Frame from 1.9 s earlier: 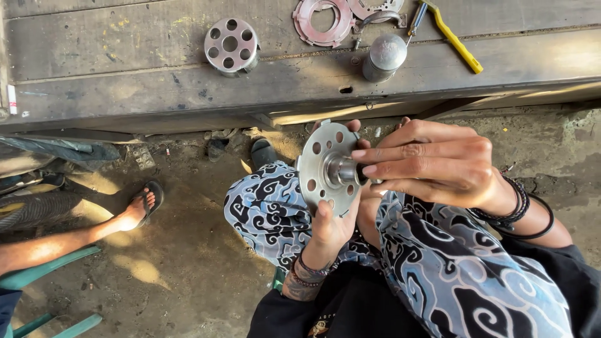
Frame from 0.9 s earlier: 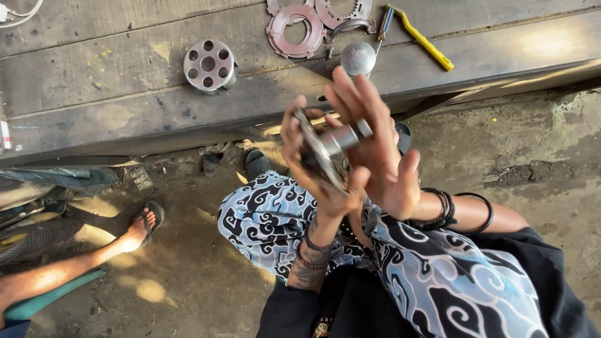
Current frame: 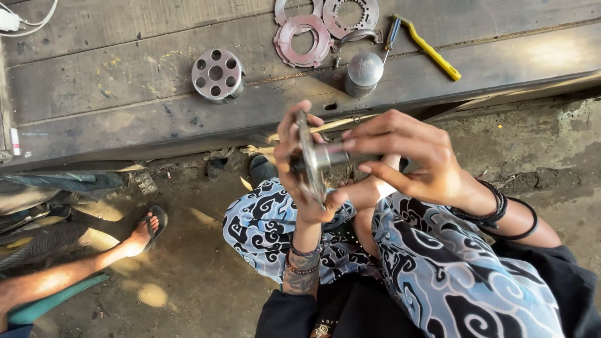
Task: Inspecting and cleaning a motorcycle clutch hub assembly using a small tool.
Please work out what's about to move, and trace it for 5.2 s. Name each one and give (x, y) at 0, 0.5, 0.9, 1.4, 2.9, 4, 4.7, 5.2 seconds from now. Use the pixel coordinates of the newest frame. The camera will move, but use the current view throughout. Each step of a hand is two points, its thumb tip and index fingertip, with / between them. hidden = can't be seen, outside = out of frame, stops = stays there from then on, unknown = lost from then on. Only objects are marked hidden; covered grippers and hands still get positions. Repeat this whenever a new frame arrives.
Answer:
round perforated metal clutch hub with shaft: (315, 160) (332, 184) (332, 191) (345, 207) (354, 229) outside outside outside
left hand: (338, 194)/(295, 134) (370, 244)/(320, 160) (371, 251)/(321, 169) (380, 269)/(331, 191) outside/(324, 186) outside outside outside
right hand: (364, 167)/(355, 139) (374, 190)/(370, 169) (394, 204)/(376, 169) (385, 221)/(373, 186) (405, 242)/(374, 194) outside outside outside

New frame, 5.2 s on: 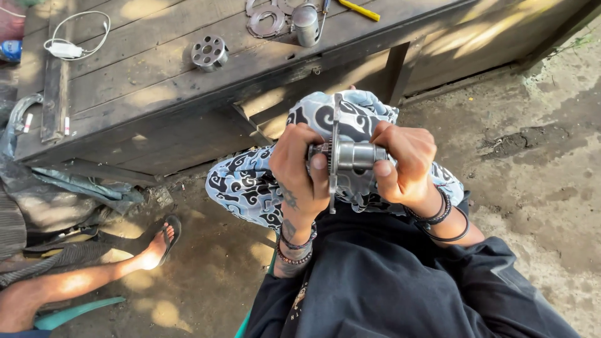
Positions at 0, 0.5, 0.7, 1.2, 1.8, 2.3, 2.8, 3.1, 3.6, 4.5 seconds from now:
round perforated metal clutch hub with shaft: (339, 154) (346, 188) (339, 196) (356, 197) (334, 180) (329, 180) (338, 181) (344, 180) (347, 178) (335, 182)
left hand: (319, 158)/(328, 145) (321, 187)/(321, 189) (317, 201)/(314, 199) (344, 192)/(338, 192) (312, 180)/(330, 172) (309, 185)/(319, 191) (327, 194)/(324, 193) (318, 178)/(326, 187) (330, 183)/(327, 188) (299, 182)/(319, 196)
right hand: (379, 170)/(373, 156) (392, 183)/(379, 180) (390, 177)/(377, 187) (406, 221)/(411, 195) (385, 214)/(398, 166) (381, 175)/(362, 155) (385, 143)/(367, 162) (388, 192)/(371, 167) (397, 142)/(382, 169) (377, 200)/(366, 165)

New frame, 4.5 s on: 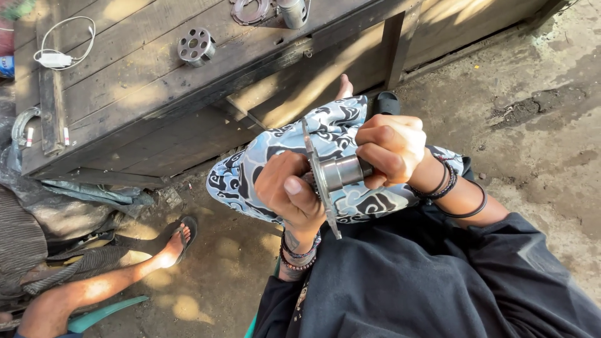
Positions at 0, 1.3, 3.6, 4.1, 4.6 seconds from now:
round perforated metal clutch hub with shaft: (326, 176) (324, 219) (192, 149) (189, 148) (226, 181)
yellow-handled wire brush: hidden hidden hidden outside (379, 4)
left hand: (285, 181)/(311, 191) (312, 255)/(305, 222) (188, 167)/(184, 132) (174, 195)/(167, 131) (278, 224)/(179, 155)
right hand: (372, 190)/(359, 154) (377, 209)/(348, 189) unknown

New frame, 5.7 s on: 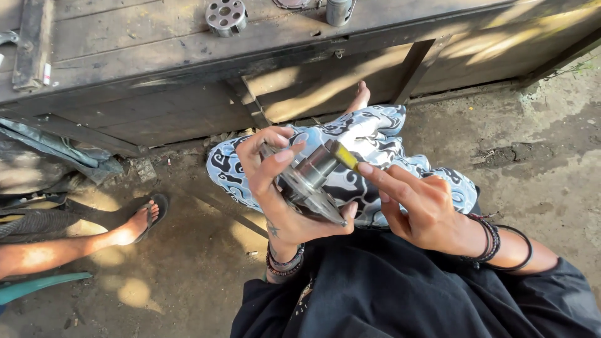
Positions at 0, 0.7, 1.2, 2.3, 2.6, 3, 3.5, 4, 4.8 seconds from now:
round perforated metal clutch hub with shaft: (303, 184) (315, 189) (355, 215) (366, 216) (364, 212) (344, 194) (334, 181) (330, 182) (330, 187)
yellow-handled wire brush: (361, 167) (366, 176) (472, 173) (443, 109) (433, 112) (446, 130) (387, 176) (397, 171) (408, 141)
left hand: (352, 196)/(288, 154) (359, 203)/(307, 171) (380, 228)/(369, 233) (378, 239)/(376, 192) (376, 232)/(370, 188) (378, 227)/(304, 149) (368, 207)/(314, 158) (362, 204)/(308, 162) (355, 215)/(314, 160)
right hand: (389, 186)/(368, 165) (402, 197)/(376, 176) (490, 170)/(458, 174) (396, 171)/(428, 167) (408, 120)/(444, 127) (440, 136)/(446, 118) (391, 178)/(362, 175) (389, 174)/(364, 170) (413, 145)/(391, 135)

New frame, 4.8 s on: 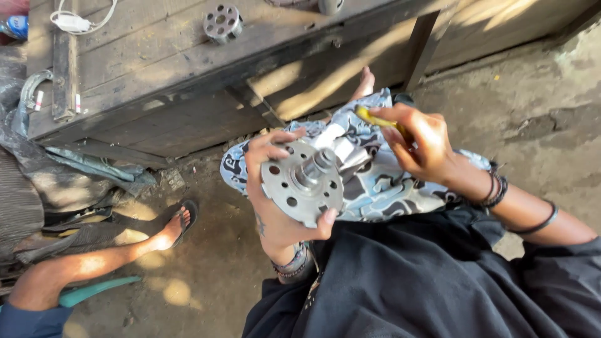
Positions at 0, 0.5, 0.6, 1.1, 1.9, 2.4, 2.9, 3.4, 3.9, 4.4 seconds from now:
round perforated metal clutch hub with shaft: (303, 179) (309, 191) (308, 191) (311, 191) (320, 170) (323, 171) (324, 173) (320, 178) (291, 213) (264, 204)
yellow-handled wire brush: (393, 124) (375, 182) (375, 184) (374, 184) (410, 150) (386, 162) (403, 170) (416, 149) (375, 191) (328, 190)
left hand: (330, 204)/(285, 155) (336, 215)/(294, 203) (334, 217)/(296, 207) (337, 220)/(297, 208) (366, 190)/(288, 155) (358, 162)/(305, 161) (366, 173)/(306, 167) (363, 183)/(298, 163) (294, 274)/(254, 169) (224, 242)/(251, 145)
right hand: (399, 127)/(374, 120) (372, 183)/(346, 177) (378, 185)/(352, 180) (374, 186)/(349, 182) (422, 149)/(402, 143) (388, 164)/(359, 158) (399, 165)/(367, 159) (422, 145)/(399, 139) (379, 196)/(360, 180) (343, 193)/(319, 182)

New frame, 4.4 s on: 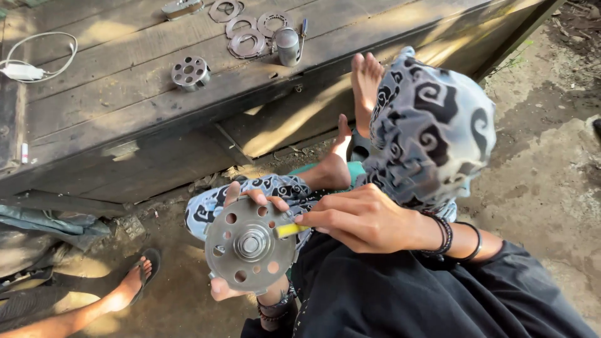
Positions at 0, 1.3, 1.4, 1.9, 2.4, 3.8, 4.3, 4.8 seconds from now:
round perforated metal clutch hub with shaft: (251, 244) (254, 225) (255, 225) (262, 225) (291, 230) (292, 186) (315, 193) (299, 184)
yellow-handled wire brush: (310, 224) (302, 214) (302, 214) (309, 205) (301, 194) (376, 154) (455, 158) (367, 183)
left hand: (214, 287)/(234, 189) (223, 248)/(245, 168) (225, 250)/(246, 168) (245, 260)/(242, 167) (292, 264)/(264, 176) (262, 189)/(281, 174) (300, 229)/(323, 177) (273, 220)/(301, 169)
right hand: (324, 226)/(301, 218) (310, 215)/(295, 208) (311, 215)/(296, 206) (312, 211)/(294, 200) (315, 201)/(291, 191) (356, 155)/(346, 136) (389, 158)/(401, 151) (361, 177)/(351, 171)

